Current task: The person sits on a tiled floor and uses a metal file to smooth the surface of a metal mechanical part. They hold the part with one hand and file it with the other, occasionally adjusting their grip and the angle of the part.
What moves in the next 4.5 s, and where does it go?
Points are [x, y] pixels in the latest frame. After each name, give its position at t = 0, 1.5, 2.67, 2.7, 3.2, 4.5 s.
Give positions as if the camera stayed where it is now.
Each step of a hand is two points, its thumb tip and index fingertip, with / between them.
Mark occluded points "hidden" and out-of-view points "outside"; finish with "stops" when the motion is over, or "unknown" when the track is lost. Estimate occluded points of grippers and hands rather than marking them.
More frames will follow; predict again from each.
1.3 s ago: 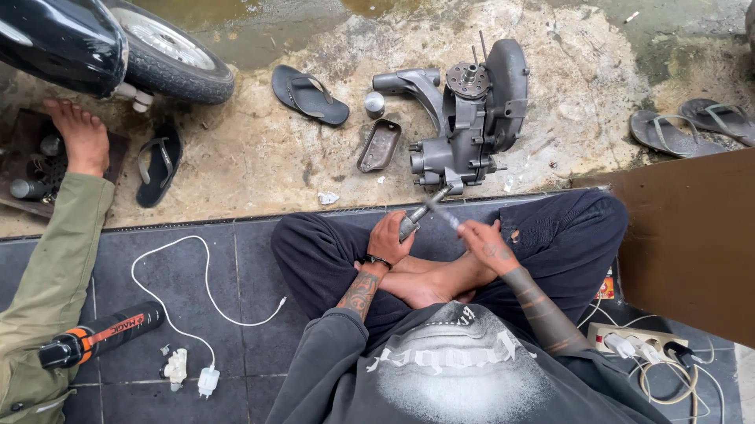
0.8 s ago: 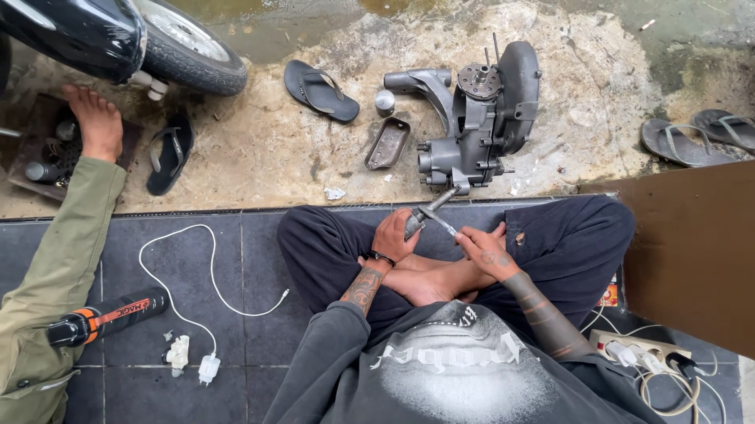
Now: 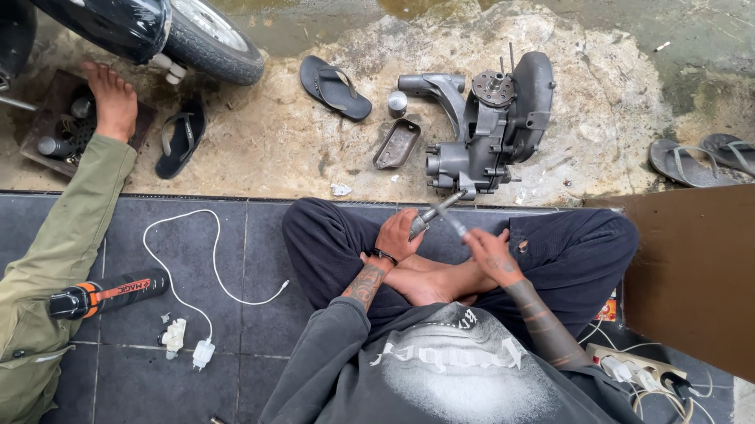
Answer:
forked metal part with shaft: [425, 218] [424, 220] [425, 222] [424, 222] [421, 219] [419, 242]
small metal file: [459, 228] [454, 230] [481, 214] [470, 217] [503, 200] [511, 198]
right hand: [464, 234]/[463, 243] [463, 239]/[463, 251] [486, 225]/[481, 229] [480, 227]/[475, 232] [510, 216]/[499, 220] [516, 217]/[503, 214]

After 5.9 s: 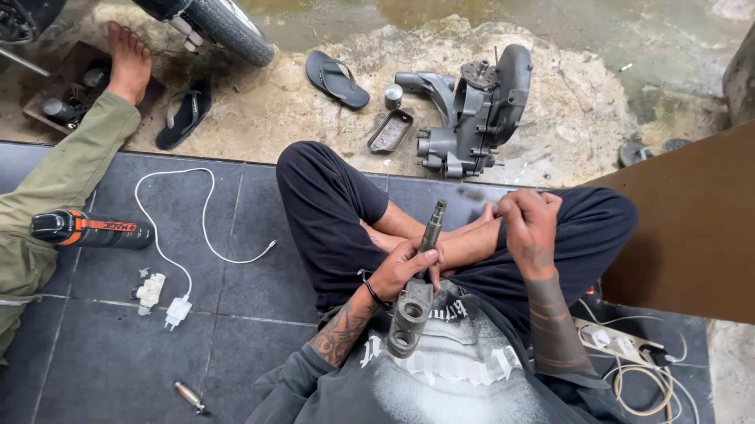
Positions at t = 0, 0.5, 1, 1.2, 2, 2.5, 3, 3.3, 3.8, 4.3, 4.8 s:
forked metal part with shaft: [416, 291] [420, 308] [424, 311] [423, 307] [425, 307] [430, 318] [441, 321] [453, 314] [466, 253] [486, 144] [459, 137]
small metal file: [486, 199] [513, 216] [501, 238] [507, 244] [512, 243] [527, 254] [535, 263] [556, 275] [539, 256] [519, 193] [509, 152]
left hand: [434, 250]/[441, 258] [442, 275]/[443, 279] [449, 284]/[448, 286] [447, 283]/[446, 284] [451, 282]/[446, 283] [457, 295]/[449, 297] [475, 304]/[456, 301] [489, 300]/[457, 293] [480, 211]/[474, 230] [481, 83]/[492, 107] [443, 95]/[465, 89]
right hand: [501, 197]/[500, 213] [528, 219]/[525, 235] [512, 233]/[518, 246] [522, 236]/[528, 248] [528, 231]/[543, 244] [554, 251]/[553, 270] [554, 252]/[553, 270] [581, 267]/[558, 277] [559, 250]/[530, 263] [538, 184]/[526, 203] [527, 143]/[516, 156]

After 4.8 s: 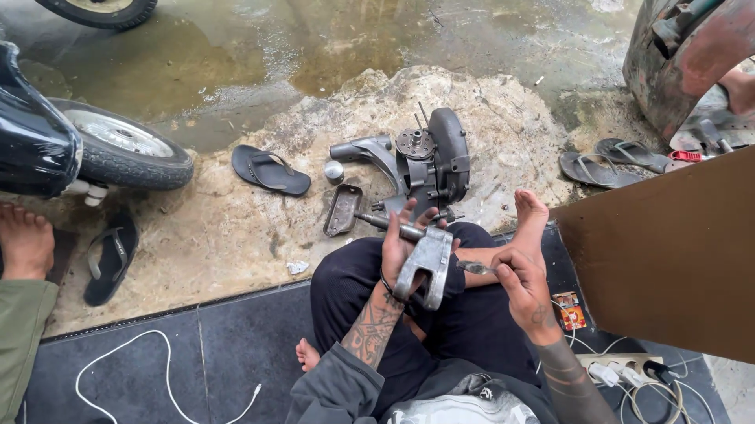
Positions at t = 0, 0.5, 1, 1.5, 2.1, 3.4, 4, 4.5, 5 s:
forked metal part with shaft: [425, 253] [426, 258] [427, 266] stops
small metal file: [483, 270] [456, 289] [453, 293] [467, 260] [474, 260] [468, 246] [455, 282] [454, 274] [452, 274]
left hand: [394, 213]/[414, 202] [421, 233]/[417, 222] [415, 233]/[423, 222] [401, 229]/[423, 224] stops
right hand: [498, 260]/[490, 270] [455, 284]/[467, 285] [451, 293]/[463, 284] [454, 268]/[474, 267] [458, 258]/[480, 260] [473, 243]/[491, 243] [440, 280]/[464, 270] [449, 270]/[462, 263] [459, 244]/[476, 237]

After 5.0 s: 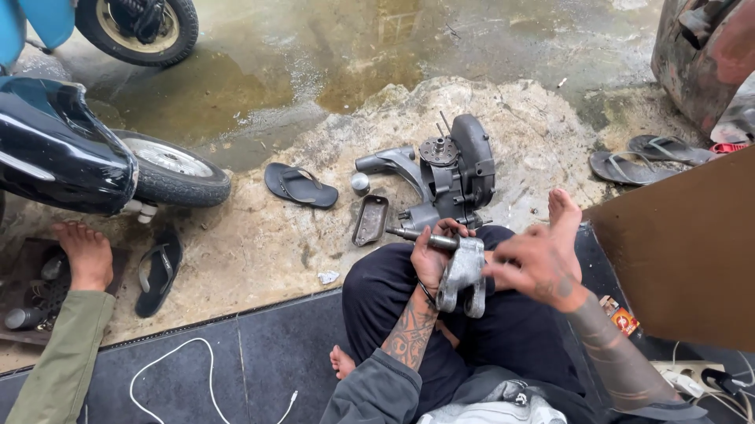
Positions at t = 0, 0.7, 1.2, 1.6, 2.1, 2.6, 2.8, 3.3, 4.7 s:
small metal file: [484, 272] [500, 253] [500, 255] [503, 257] [498, 253] [488, 253] [476, 270] [476, 276] [505, 247]
right hand: [490, 241]/[507, 234] [495, 243]/[518, 249] [502, 247]/[521, 247] [505, 250]/[523, 251] [493, 256]/[508, 252] [476, 257]/[493, 257] [472, 273]/[488, 269] [471, 275]/[489, 275] [512, 239]/[535, 243]

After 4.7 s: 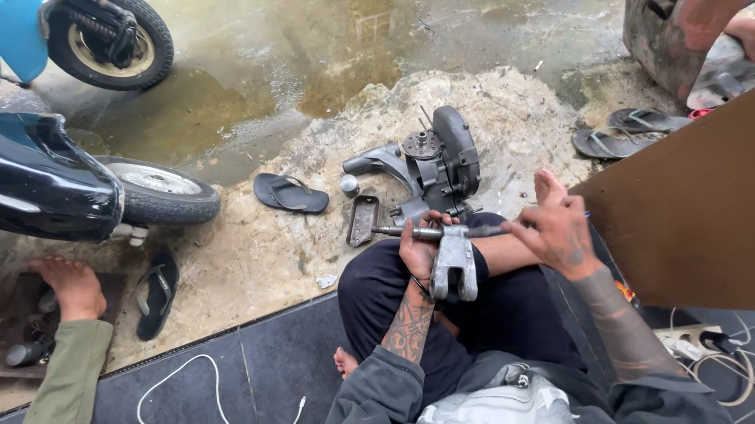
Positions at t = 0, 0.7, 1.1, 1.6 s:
small metal file: [491, 231] [489, 230] [480, 258] [483, 254]
right hand: [496, 222]/[519, 224] [497, 226]/[519, 231] [482, 252]/[499, 253] [478, 254]/[489, 252]

